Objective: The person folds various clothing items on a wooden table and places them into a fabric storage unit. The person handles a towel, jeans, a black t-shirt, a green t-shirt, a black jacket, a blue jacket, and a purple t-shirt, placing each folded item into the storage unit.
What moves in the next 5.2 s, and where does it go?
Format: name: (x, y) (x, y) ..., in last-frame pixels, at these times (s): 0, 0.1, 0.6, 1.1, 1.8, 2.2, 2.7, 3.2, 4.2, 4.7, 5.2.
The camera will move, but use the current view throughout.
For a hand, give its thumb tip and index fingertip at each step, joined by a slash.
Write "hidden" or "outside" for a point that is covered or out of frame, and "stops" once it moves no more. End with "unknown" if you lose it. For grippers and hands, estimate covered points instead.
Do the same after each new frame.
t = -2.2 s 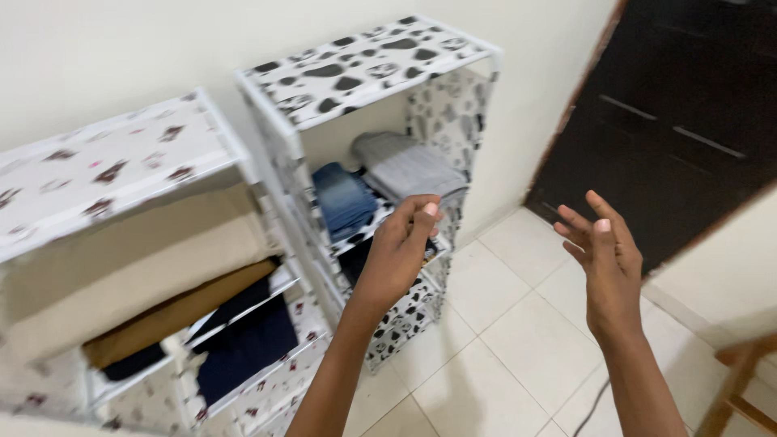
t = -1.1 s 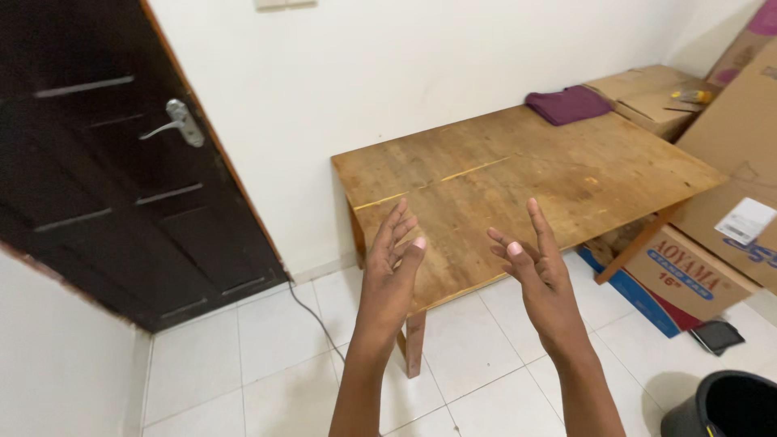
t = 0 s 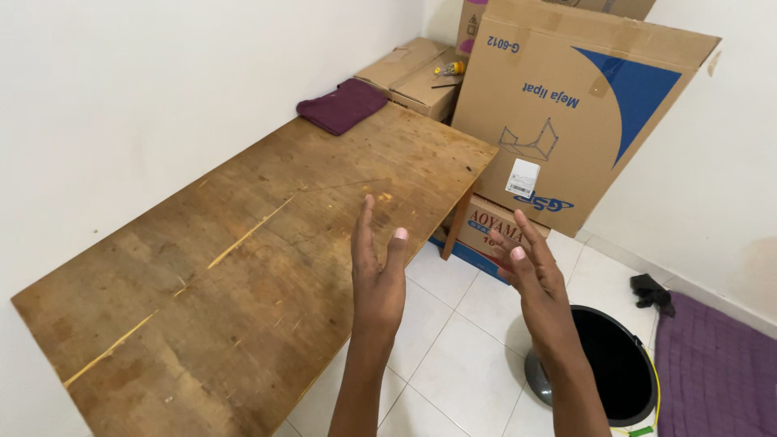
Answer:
folded purple t-shirt: (344, 106) (344, 106) (344, 106) (344, 106) (344, 106) (334, 127) (339, 137) (344, 135) (281, 126) (252, 155) (227, 237)
left hand: (401, 226)/(368, 199) (415, 213)/(380, 187) (440, 161)/(406, 141) (386, 89)/(359, 80) (338, 107)/(313, 105) (320, 146)/(303, 161) (319, 150)/(315, 166) (313, 135)/(311, 151) (250, 145)/(244, 157) (213, 185)/(206, 202) (201, 319)/(186, 342)
right hand: (518, 246)/(518, 214) (524, 240)/(525, 210) (525, 187)/(527, 166) (451, 107)/(453, 99) (375, 84)/(370, 83) (357, 109)/(357, 103) (357, 117)/(362, 112) (361, 113)/(364, 126) (299, 94)/(287, 109) (263, 108)/(257, 127) (222, 167)/(210, 191)

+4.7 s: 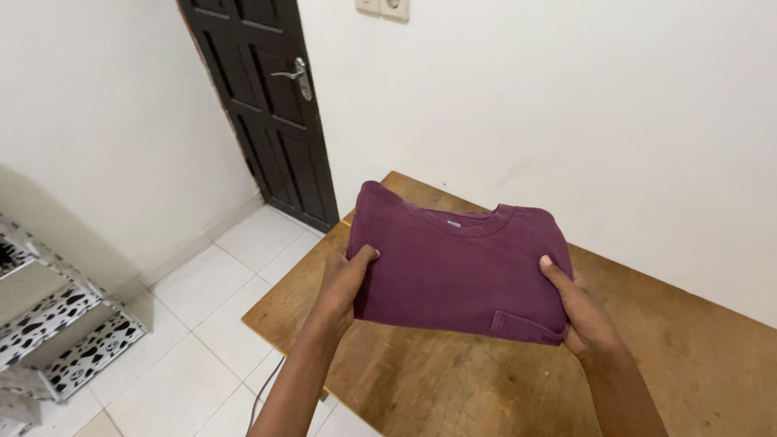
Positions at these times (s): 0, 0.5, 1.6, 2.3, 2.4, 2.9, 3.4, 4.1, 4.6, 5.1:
folded purple t-shirt: (456, 269) (309, 279) outside outside outside outside outside outside outside outside
left hand: (375, 248)/(377, 250) (221, 280)/(235, 277) outside outside outside outside outside outside outside outside
right hand: (545, 259)/(541, 263) (400, 248)/(405, 249) (131, 248)/(154, 237) outside/(3, 288) outside outside outside outside outside outside

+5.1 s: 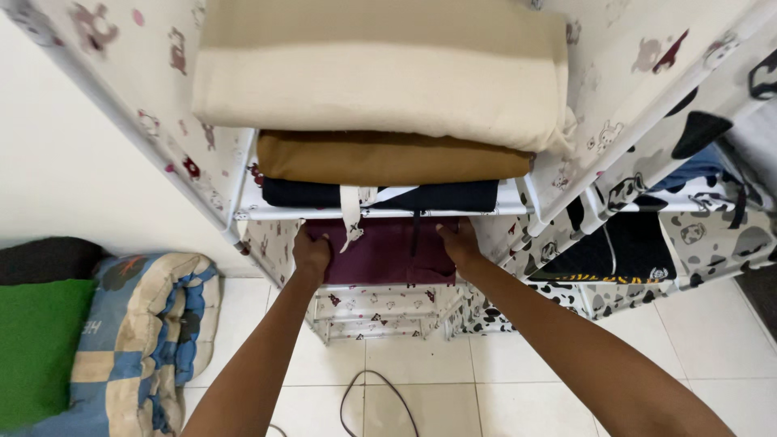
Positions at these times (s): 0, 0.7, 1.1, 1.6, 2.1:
left hand: (324, 235)/(311, 222) (387, 250)/(362, 224) (387, 250)/(344, 209) (404, 283)/(398, 257) outside
right hand: (437, 224)/(444, 212) (399, 258)/(419, 216) (398, 258)/(425, 214) (470, 285)/(468, 277) outside

